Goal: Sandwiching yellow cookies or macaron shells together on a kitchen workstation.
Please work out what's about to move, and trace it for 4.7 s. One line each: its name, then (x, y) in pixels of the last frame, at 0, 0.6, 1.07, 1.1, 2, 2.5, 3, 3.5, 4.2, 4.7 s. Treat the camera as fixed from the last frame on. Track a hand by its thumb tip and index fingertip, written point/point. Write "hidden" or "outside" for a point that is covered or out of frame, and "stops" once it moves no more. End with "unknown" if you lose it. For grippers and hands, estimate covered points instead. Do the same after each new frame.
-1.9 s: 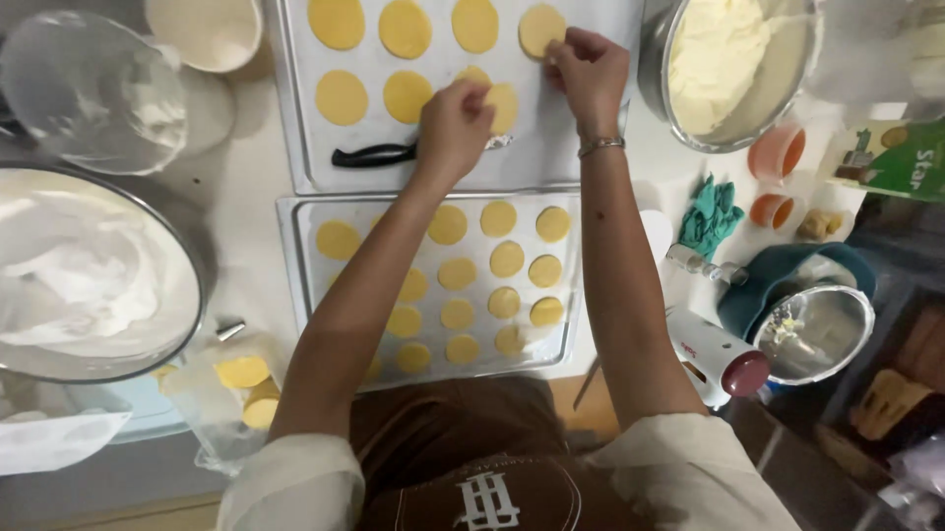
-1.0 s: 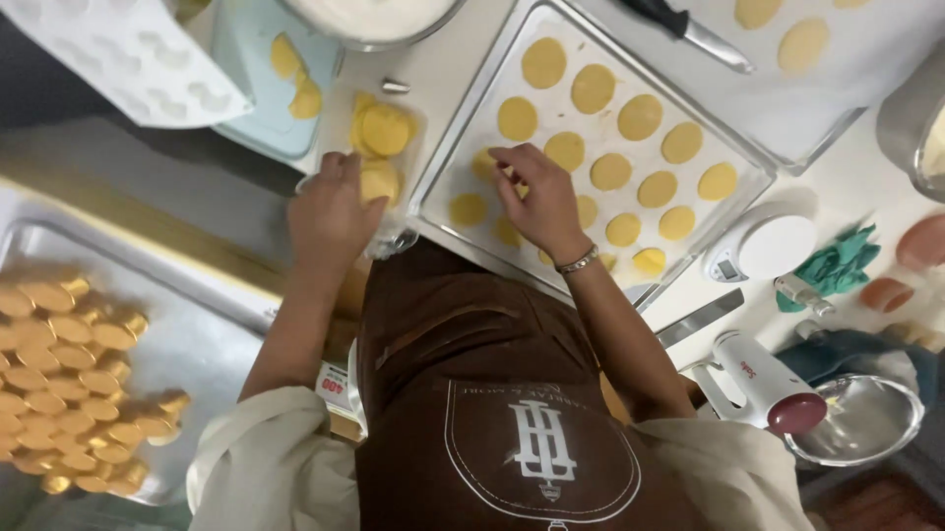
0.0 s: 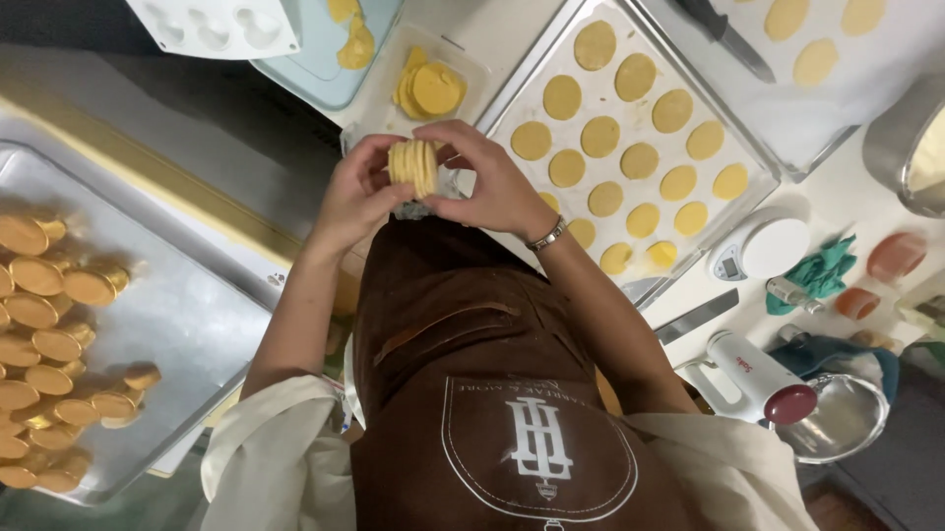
thick stack of pale yellow dough discs: (413, 168) (413, 168) (407, 162) (407, 164) (408, 157) (503, 156) (494, 113) (445, 151) (446, 171) (407, 166)
left hand: (409, 190)/(405, 144) (417, 189)/(404, 145) (422, 185)/(397, 143) (421, 184)/(397, 144) (403, 175)/(405, 137) (488, 174)/(503, 137) (470, 122)/(477, 94) (425, 146)/(448, 126) (453, 185)/(447, 138) (431, 182)/(405, 135)
right hand: (429, 203)/(415, 135) (426, 199)/(407, 135) (411, 189)/(398, 131) (409, 191)/(397, 132) (438, 183)/(412, 116) (530, 181)/(522, 129) (498, 171)/(518, 83) (466, 169)/(450, 106) (473, 202)/(449, 140) (460, 176)/(448, 109)

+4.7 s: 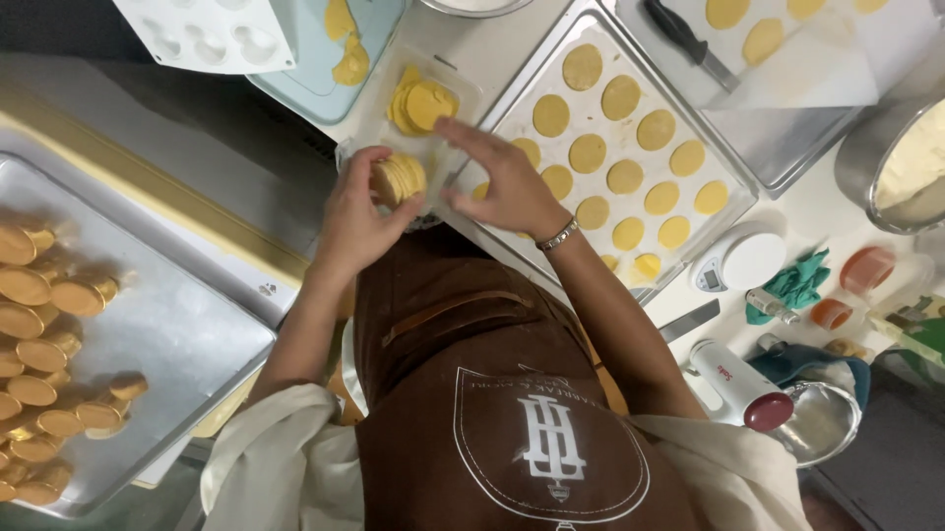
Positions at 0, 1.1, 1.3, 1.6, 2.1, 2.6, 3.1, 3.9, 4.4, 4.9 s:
small stack of bright yellow dough discs: (430, 105) (447, 94) (475, 89) (493, 82) (415, 117) (409, 111) (421, 97) stops
thin yellow dough disc: hidden hidden hidden (421, 111) (343, 142) (363, 152) (390, 142) (400, 139) (399, 123) (417, 130)
left hand: (421, 195)/(396, 149) (418, 130)/(417, 101) (425, 118)/(418, 82) (413, 127)/(413, 107) (348, 153)/(347, 132) (364, 163)/(366, 140) (394, 165)/(398, 135) (391, 149)/(393, 123) (396, 147)/(391, 114) (411, 153)/(388, 115)
right hand: (449, 190)/(438, 126) (451, 107)/(446, 59) (479, 97)/(492, 52) (496, 85)/(507, 46) (424, 122)/(412, 94) (426, 106)/(407, 86) (401, 162)/(391, 107) (407, 146)/(411, 124) (422, 137)/(416, 104) (444, 133)/(426, 119)

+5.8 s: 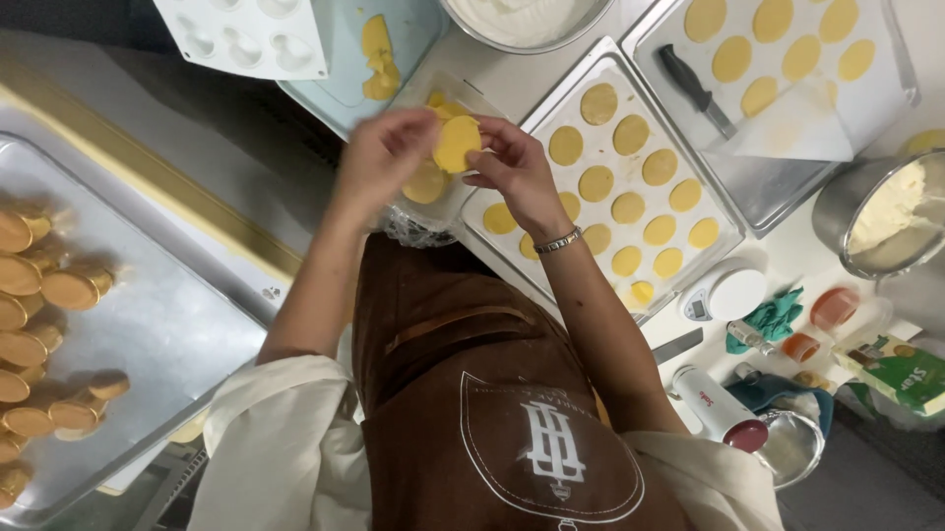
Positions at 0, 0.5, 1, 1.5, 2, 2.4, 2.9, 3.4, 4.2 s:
thin yellow dough disc: (458, 145) (434, 154) (438, 150) (447, 156) (439, 164) (441, 161) (449, 155) (446, 142) (439, 132)
left hand: (428, 128)/(427, 117) (424, 159)/(434, 146) (429, 167)/(431, 142) (439, 169)/(443, 140) (438, 178)/(445, 136) (436, 178)/(447, 137) (442, 170)/(447, 131) (438, 144)/(437, 124) (439, 143)/(425, 113)
right hand: (472, 154)/(468, 130) (459, 144)/(462, 125) (433, 173)/(445, 120) (437, 176)/(451, 127) (439, 187)/(437, 137) (441, 182)/(441, 134) (446, 175)/(447, 125) (474, 145)/(458, 118) (445, 155)/(445, 113)

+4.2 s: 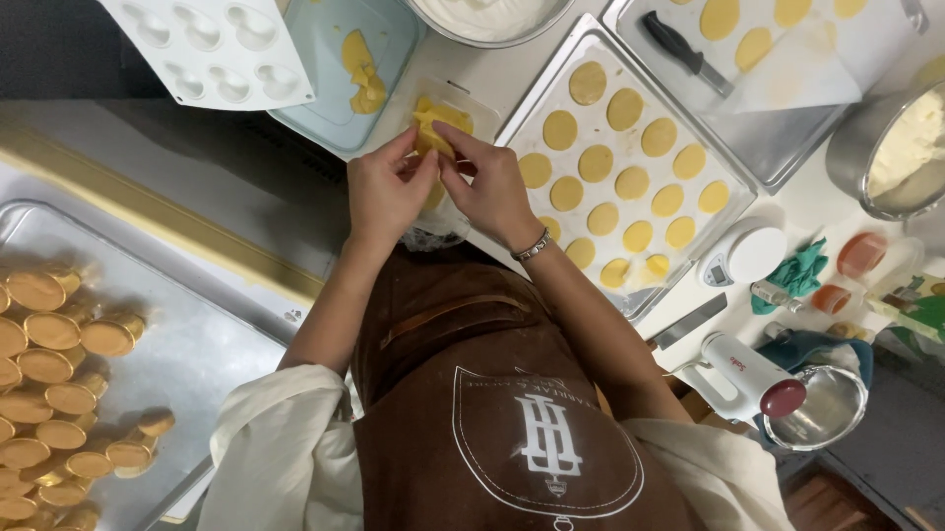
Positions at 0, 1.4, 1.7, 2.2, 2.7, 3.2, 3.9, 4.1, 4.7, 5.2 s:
small stack of bright yellow dough discs: (440, 134) (440, 134) (440, 134) (440, 134) hidden hidden (484, 112) (543, 112) (553, 131) (547, 139)
thin yellow dough disc: (433, 142) (347, 67) (347, 67) (347, 67) (347, 67) hidden hidden hidden hidden hidden
broken yellow dough piece: hidden hidden hidden hidden (425, 122) (340, 61) stops
left hand: (435, 153)/(416, 124) (409, 140)/(413, 128) (417, 121)/(413, 100) (417, 115)/(409, 101) (428, 134)/(430, 121) (354, 73)/(337, 64) (413, 138)/(413, 122) (454, 147)/(452, 119) (446, 152)/(443, 125) (444, 139)/(448, 126)
right hand: (442, 163)/(436, 122) (452, 138)/(442, 128) (484, 134)/(477, 126) (510, 136)/(511, 122) (454, 130)/(455, 116) (443, 139)/(419, 126) (479, 120)/(489, 97) (545, 108)/(550, 95) (558, 127)/(558, 116) (557, 134)/(546, 115)

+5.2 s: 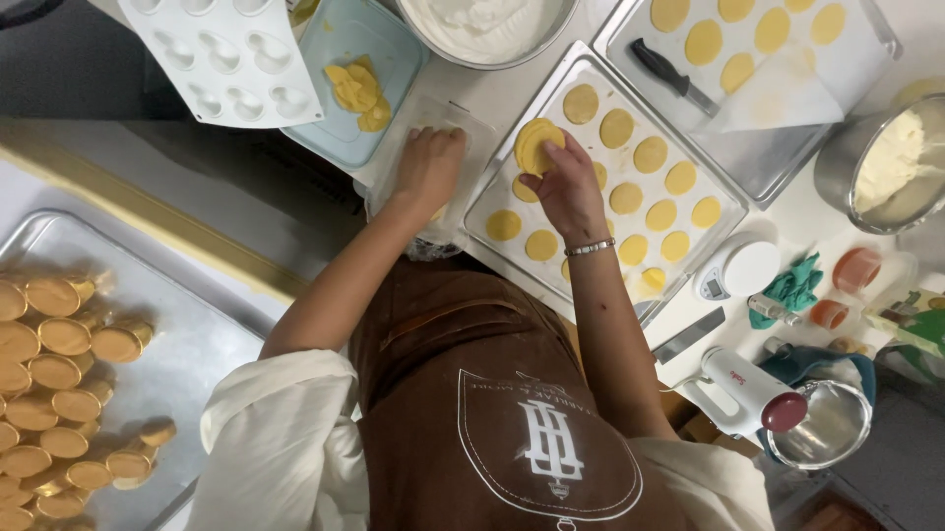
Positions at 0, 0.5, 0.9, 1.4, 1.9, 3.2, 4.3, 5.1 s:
small stack of bright yellow dough discs: (539, 148) (499, 149) (474, 162) (467, 164) (463, 167) (458, 166) (459, 161) (437, 155)
left hand: (443, 152)/(447, 139) (339, 74)/(331, 40) (433, 144)/(477, 140) (452, 168)/(465, 145) (461, 185)/(467, 152) (440, 160)/(461, 140) (449, 168)/(461, 138) (404, 149)/(427, 123)
right hand: (549, 144)/(539, 127) (500, 152)/(506, 127) (472, 175)/(481, 130) (467, 191)/(471, 140) (467, 195)/(471, 147) (452, 189)/(458, 142) (457, 181)/(465, 144) (473, 160)/(481, 121)

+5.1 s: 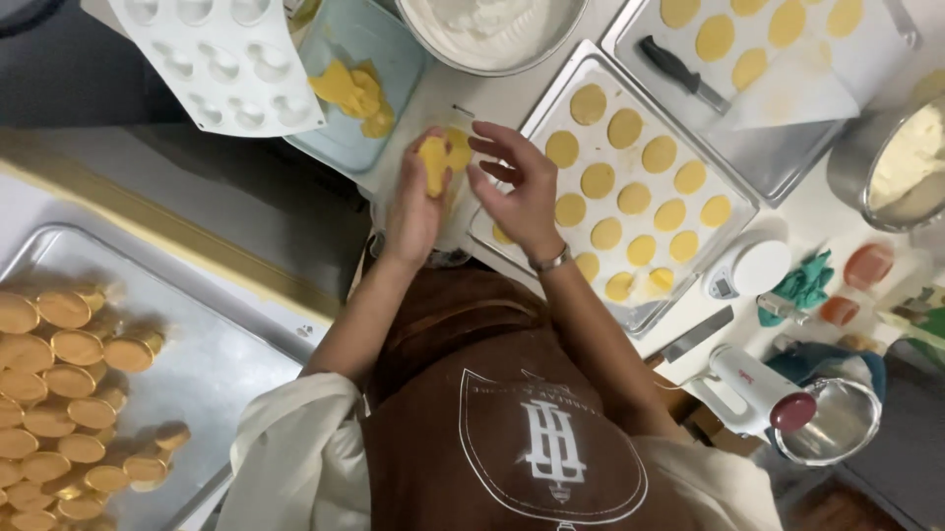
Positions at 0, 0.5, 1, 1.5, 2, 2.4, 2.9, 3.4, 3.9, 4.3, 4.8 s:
small stack of bright yellow dough discs: (437, 161) (369, 170) (380, 204) (426, 213) (422, 218) (423, 219) (408, 216) (360, 166) (352, 161) (341, 164) (315, 151)
torn yellow dough disc: (458, 148) (448, 148) (439, 148) (440, 162) (439, 174) (443, 173) (419, 168) (352, 106) (336, 84) stops
left hand: (403, 155)/(426, 126) (374, 159)/(368, 146) (368, 159)/(385, 179) (439, 170)/(440, 181) (436, 169)/(440, 186) (439, 170)/(446, 182) (412, 174)/(419, 176) (356, 116)/(363, 110) (341, 120)/(333, 107) (334, 125)/(305, 87) (316, 154)/(300, 123)
right hand: (474, 167)/(482, 127) (454, 163)/(445, 149) (457, 147)/(444, 131) (462, 168)/(464, 145) (459, 179)/(464, 165) (483, 159)/(483, 156) (460, 157)/(454, 150) (376, 104)/(369, 90) (417, 161)/(421, 145) (429, 149)/(436, 147) (357, 88)/(362, 84)

